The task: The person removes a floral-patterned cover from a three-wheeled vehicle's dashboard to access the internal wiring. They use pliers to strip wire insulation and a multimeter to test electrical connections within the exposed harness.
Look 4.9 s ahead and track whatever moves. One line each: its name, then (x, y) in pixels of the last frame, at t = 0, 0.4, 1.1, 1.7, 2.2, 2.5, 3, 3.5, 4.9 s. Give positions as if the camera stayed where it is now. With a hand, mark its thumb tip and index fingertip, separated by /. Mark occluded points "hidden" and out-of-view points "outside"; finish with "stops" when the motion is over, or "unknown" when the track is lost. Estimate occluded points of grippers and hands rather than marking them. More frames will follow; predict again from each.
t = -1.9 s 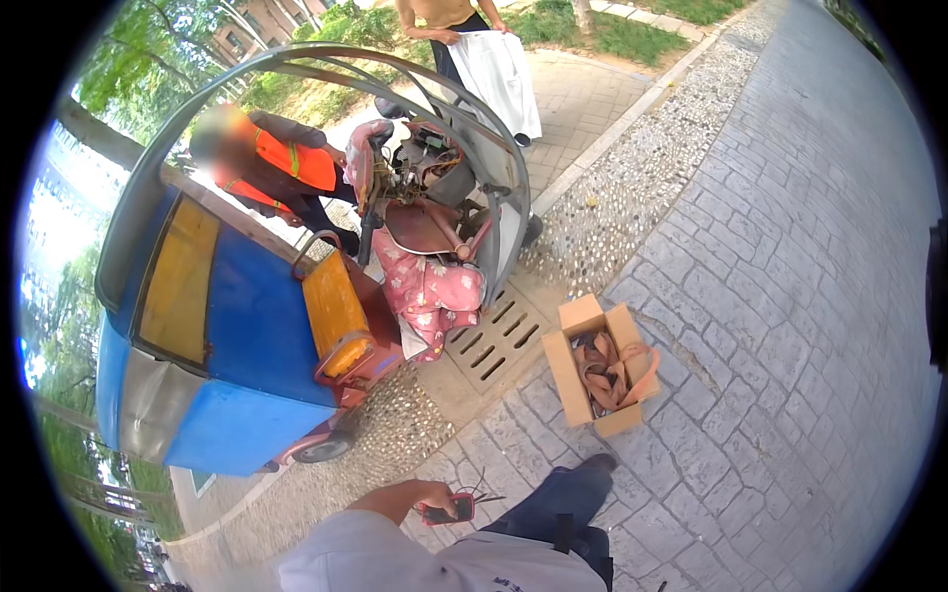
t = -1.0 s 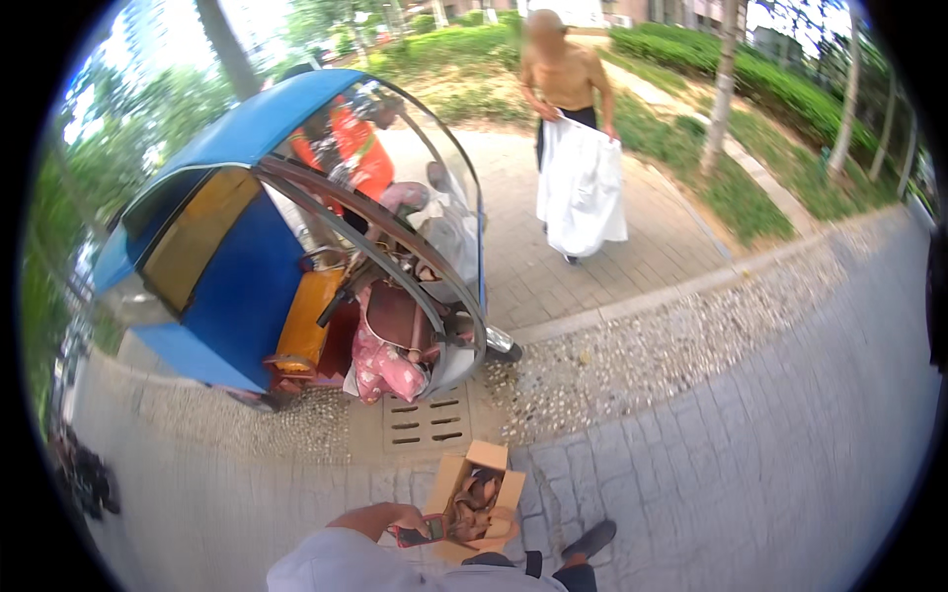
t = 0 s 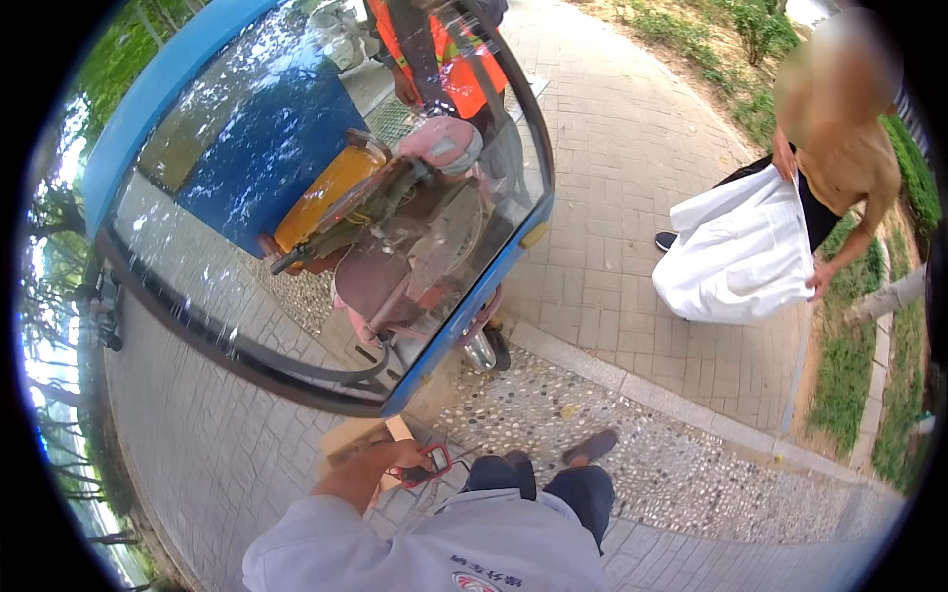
red multimeter with test leads: (424, 466) (509, 427) (593, 284) (613, 214) (534, 170) (504, 163) (500, 196) (503, 223) hidden
metal pliers: (647, 525) (709, 384) (630, 152) (497, 123) (450, 146) (422, 161) (381, 187) (386, 194) hidden
green-handled screwdriver: hidden (723, 390) (643, 147) (506, 112) (419, 138) (371, 157) (384, 174) (391, 178) hidden
pink floral quilted cover: (437, 148) (437, 148) (437, 148) (437, 148) (422, 210) (371, 202) (364, 218) (359, 209) (355, 201)
left hand: (431, 471)/(423, 465) (503, 457)/(490, 464) (600, 320)/(595, 339) (629, 232)/(633, 248) (553, 175)/(558, 190) (523, 167)/(524, 181) (510, 200)/(514, 211) (517, 226)/(513, 237) (401, 156)/(384, 158)
right hand: (590, 572)/(595, 576) (718, 402)/(724, 397) (643, 155)/(644, 150) (512, 114)/(507, 113) (482, 186)/(474, 194) (376, 163)/(370, 166) (391, 180)/(380, 184) (395, 185)/(386, 189) (457, 197)/(454, 194)

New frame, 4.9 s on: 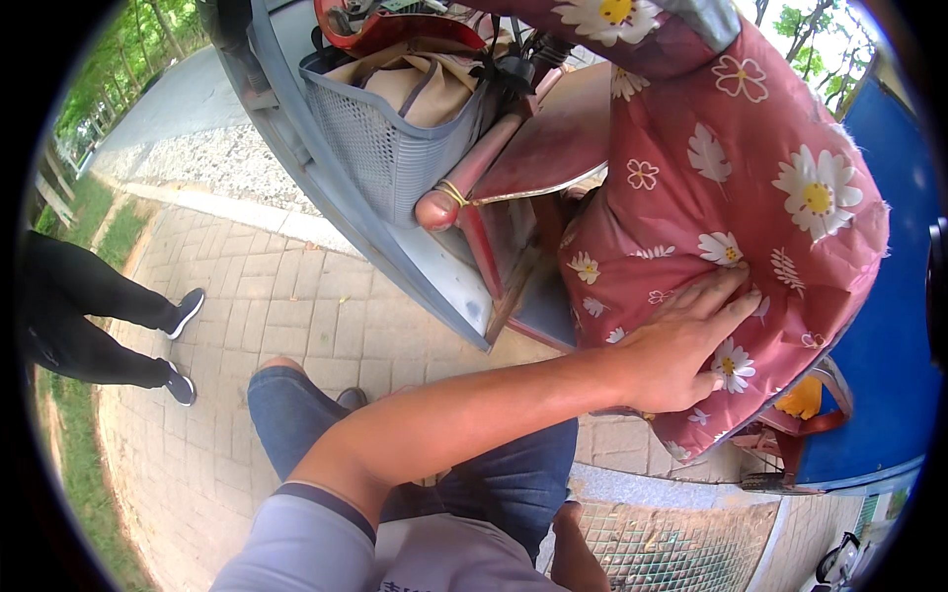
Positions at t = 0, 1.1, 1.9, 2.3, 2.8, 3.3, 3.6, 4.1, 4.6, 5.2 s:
pink floral quilted cover: (718, 185) (733, 180) (706, 135) (713, 120) (709, 105) (732, 159) (766, 165) (720, 195) (734, 199) (734, 199)
left hand: (714, 376)/(754, 291) (461, 106)/(471, 74) (468, 93)/(472, 50) outside outside outside (767, 118)/(764, 65) (804, 212)/(804, 162) (476, 79)/(464, 71) (480, 41)/(490, 39)
right hand: (554, 500)/(561, 505) (592, 88)/(606, 55) (685, 176)/(656, 155) (838, 107)/(896, 129) (684, 420)/(795, 297) (816, 198)/(818, 177) (857, 147)/(864, 147) (792, 214)/(802, 215) (552, 116)/(565, 111) (531, 61)/(546, 70)

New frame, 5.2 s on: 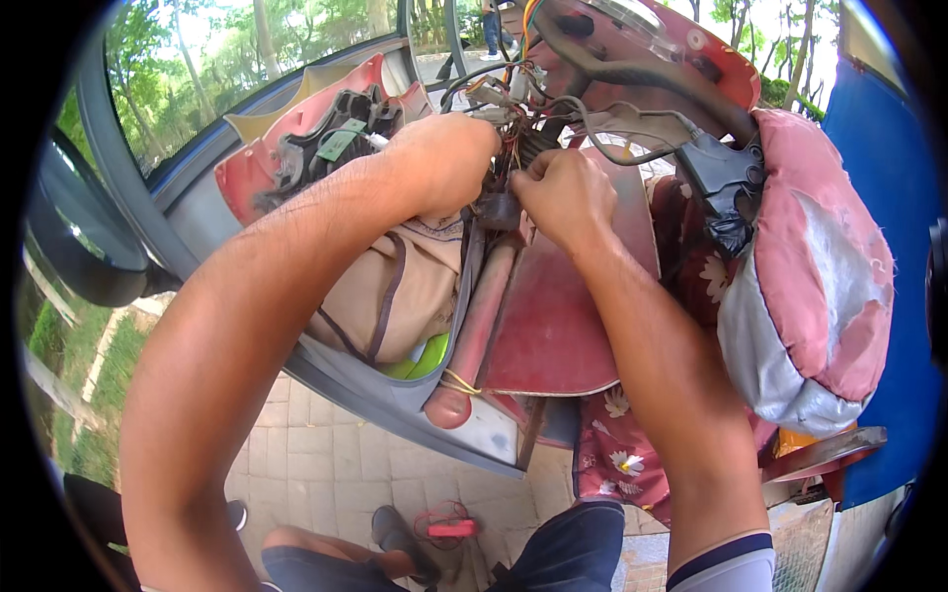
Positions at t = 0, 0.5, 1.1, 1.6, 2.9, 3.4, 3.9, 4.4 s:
multicolored wiring harness: (511, 136) (504, 137) (514, 153) (513, 157) (524, 155) (520, 158) (511, 169) hidden
black cylindrical relay: (498, 210) (492, 211) (497, 238) (499, 239) (492, 231) (487, 219) (487, 223) (484, 212)
left hand: (456, 173)/(467, 163) (466, 160)/(473, 138) (477, 183)/(497, 160) (477, 178)/(490, 157) (483, 207)/(488, 183) (461, 183)/(485, 188) (460, 186)/(471, 186) (454, 174)/(467, 180)
right hand: (519, 179)/(536, 183) (511, 184)/(533, 189) (513, 195)/(520, 196) (517, 197)/(513, 203) (529, 187)/(537, 199) (517, 205)/(528, 208) stops

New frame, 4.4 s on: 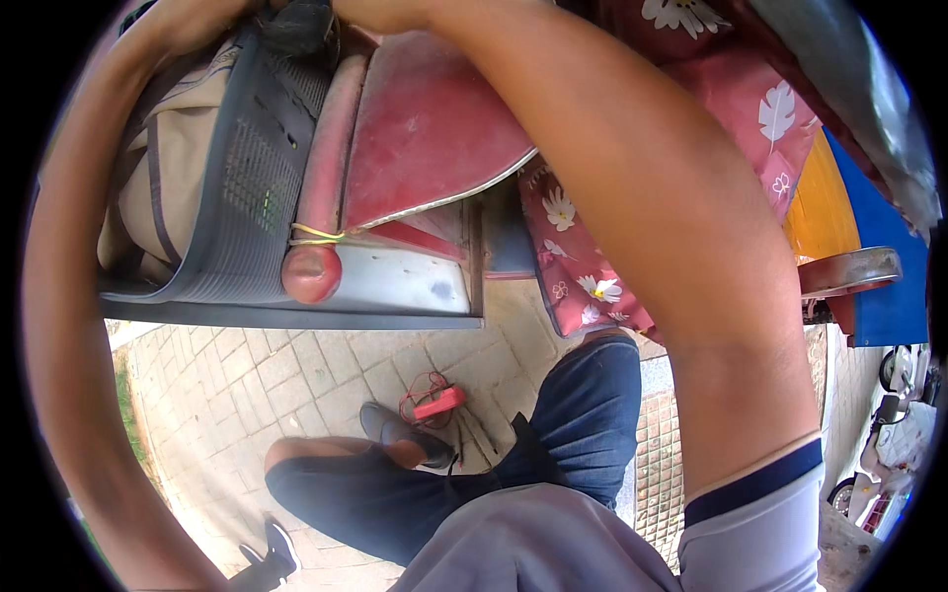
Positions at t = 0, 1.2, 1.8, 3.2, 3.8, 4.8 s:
black cylindrical relay: (296, 27) (310, 31) (320, 17) hidden outside outside
left hand: (244, 9)/(267, 7) (263, 4)/(284, 3) (325, 40)/(303, 1) (267, 18)/(262, 7) (329, 49)/(335, 44) (266, 46)/(274, 29)
right hand: outside (364, 43)/(372, 36) outside/(363, 16) (359, 10)/(371, 26) (354, 32)/(377, 41) (679, 342)/(671, 339)

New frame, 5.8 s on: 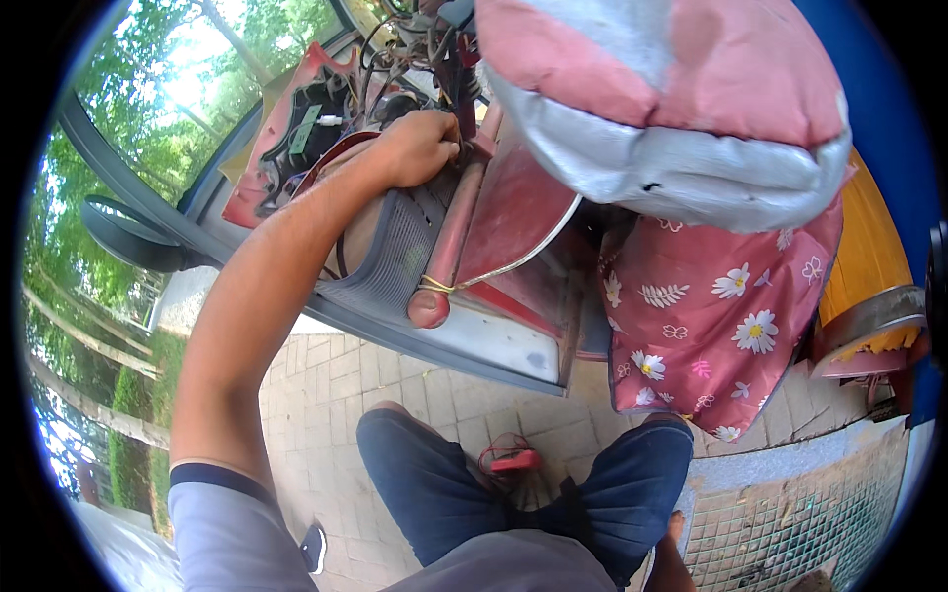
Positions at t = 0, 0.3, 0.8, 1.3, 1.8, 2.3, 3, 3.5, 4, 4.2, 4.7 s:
metal pliers: (691, 496) (716, 490) (494, 258) (452, 216) (461, 208) (457, 210) (452, 195) (453, 194) (450, 196) (459, 192) (460, 195)
multicolored wiring harness: (456, 89) (461, 85) (467, 82) (467, 88) (469, 95) (466, 100) (465, 98) (465, 93) (469, 101) stops
left hand: (454, 146)/(452, 140) (463, 141)/(462, 138) (468, 142)/(468, 145) (469, 135)/(469, 144) (456, 119)/(460, 113) (454, 129)/(455, 133) (458, 139)/(451, 147) (456, 142)/(453, 147) (461, 134)/(456, 139) (464, 134)/(455, 139) (454, 135)/(456, 141)
right hand: (665, 512)/(668, 514) (703, 500)/(703, 512) (481, 340)/(465, 333) (440, 254)/(436, 227) (446, 247)/(443, 224) (449, 254)/(443, 229) (447, 244)/(439, 222) (446, 249)/(440, 222) (444, 252)/(433, 221) (448, 249)/(435, 225) (423, 259)/(429, 260)

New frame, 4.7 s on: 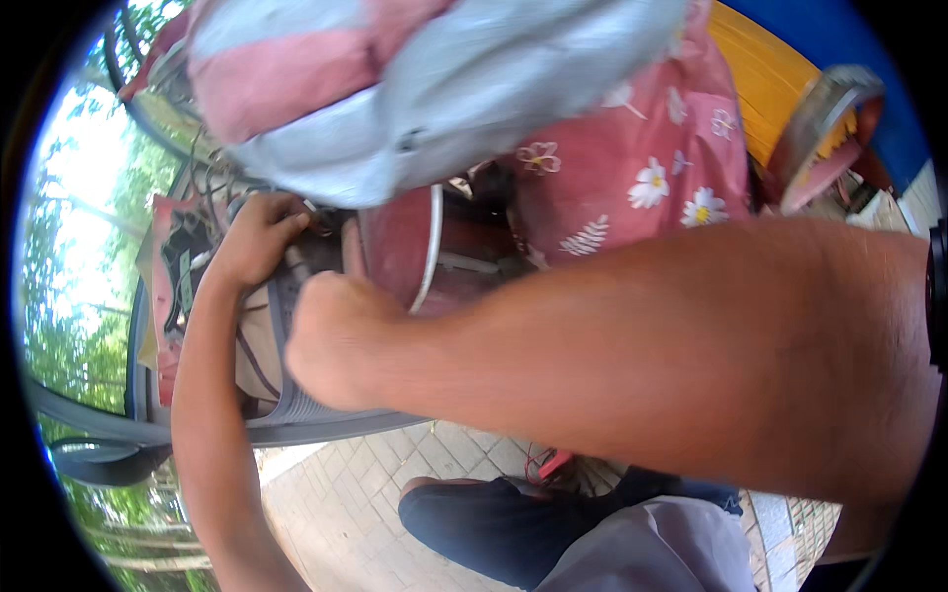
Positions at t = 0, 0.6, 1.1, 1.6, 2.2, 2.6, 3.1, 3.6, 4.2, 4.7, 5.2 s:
right hand: (333, 355)/(342, 350) (352, 326)/(334, 305) (353, 325)/(333, 306) (353, 324)/(330, 300) (353, 320)/(332, 295) (351, 319)/(329, 294) (351, 319)/(329, 293) (351, 314)/(335, 297) (353, 337)/(338, 318) (352, 327)/(330, 306) (351, 326)/(330, 304)

